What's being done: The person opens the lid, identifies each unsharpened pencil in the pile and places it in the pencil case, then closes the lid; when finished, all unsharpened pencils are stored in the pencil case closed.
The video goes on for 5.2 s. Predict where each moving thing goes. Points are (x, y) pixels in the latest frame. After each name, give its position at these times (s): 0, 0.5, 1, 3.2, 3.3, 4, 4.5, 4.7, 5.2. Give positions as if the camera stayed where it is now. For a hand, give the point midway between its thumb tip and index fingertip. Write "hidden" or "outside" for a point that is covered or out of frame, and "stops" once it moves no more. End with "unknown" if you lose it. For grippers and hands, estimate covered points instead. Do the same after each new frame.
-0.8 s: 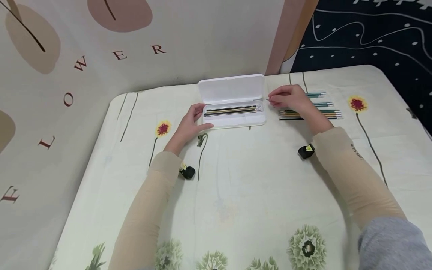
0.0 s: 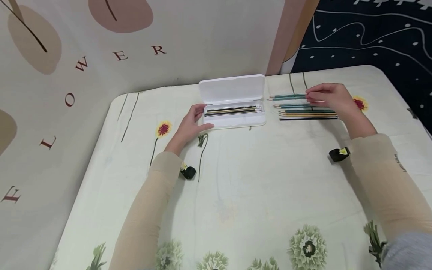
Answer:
dark blue pencil: (311, 119) (311, 119) (311, 119) (313, 111) (311, 110) (294, 100) (274, 100) (264, 100) (241, 104)
right hand: (301, 90) (322, 96) (330, 106) (343, 104) (343, 102) (326, 93) (301, 90) (291, 90) (265, 94)

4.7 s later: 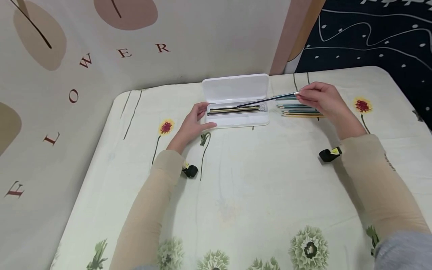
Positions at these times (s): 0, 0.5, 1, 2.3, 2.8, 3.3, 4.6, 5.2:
dark blue pencil: (268, 100) (245, 103) (239, 108) (239, 108) (239, 108) (239, 108) hidden hidden
white hinged pencil case: (236, 101) (236, 101) (236, 101) (236, 101) (236, 103) (237, 108) (238, 112) (238, 113)
right hand: (295, 90) (269, 93) (265, 92) (264, 75) (263, 78) (261, 89) (260, 103) (260, 106)

